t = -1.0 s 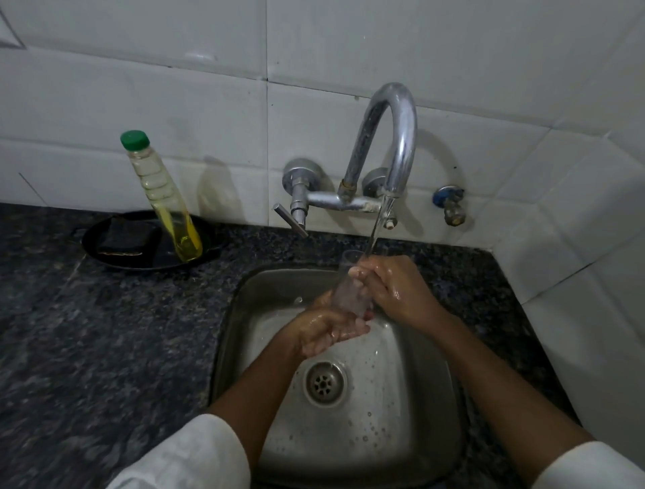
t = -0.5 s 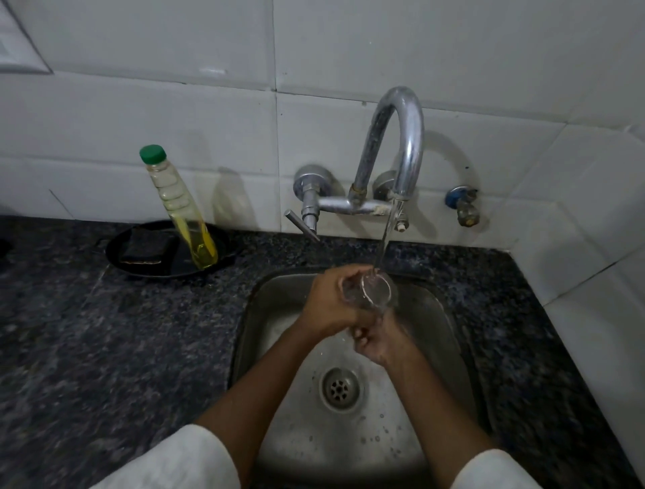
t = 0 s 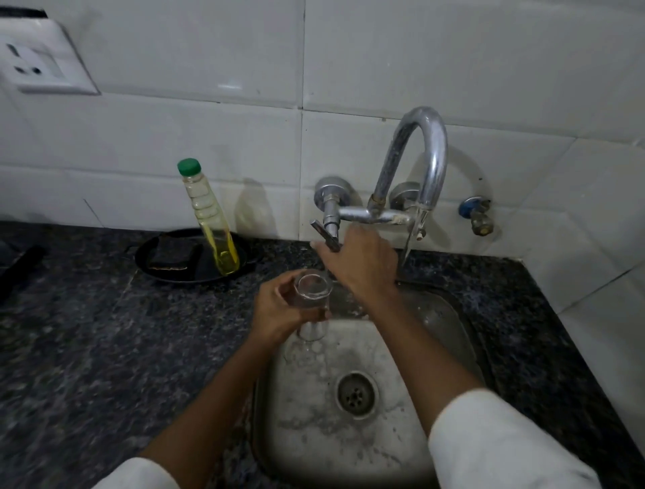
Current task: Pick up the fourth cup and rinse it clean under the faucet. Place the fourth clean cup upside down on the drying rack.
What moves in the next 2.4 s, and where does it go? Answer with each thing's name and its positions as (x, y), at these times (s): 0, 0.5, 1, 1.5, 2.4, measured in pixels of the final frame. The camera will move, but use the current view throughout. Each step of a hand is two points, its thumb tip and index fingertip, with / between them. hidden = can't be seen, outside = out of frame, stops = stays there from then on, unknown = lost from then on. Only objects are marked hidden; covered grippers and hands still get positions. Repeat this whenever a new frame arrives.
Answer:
clear drinking glass: (312, 301) (297, 299) (351, 372) (234, 364) outside
left hand: (330, 318)/(316, 277) (310, 310)/(301, 271) (313, 340)/(317, 328) (171, 369)/(175, 356) outside
right hand: (316, 238)/(345, 246) (312, 314)/(316, 283) (334, 392)/(346, 347) (218, 391)/(231, 345) outside

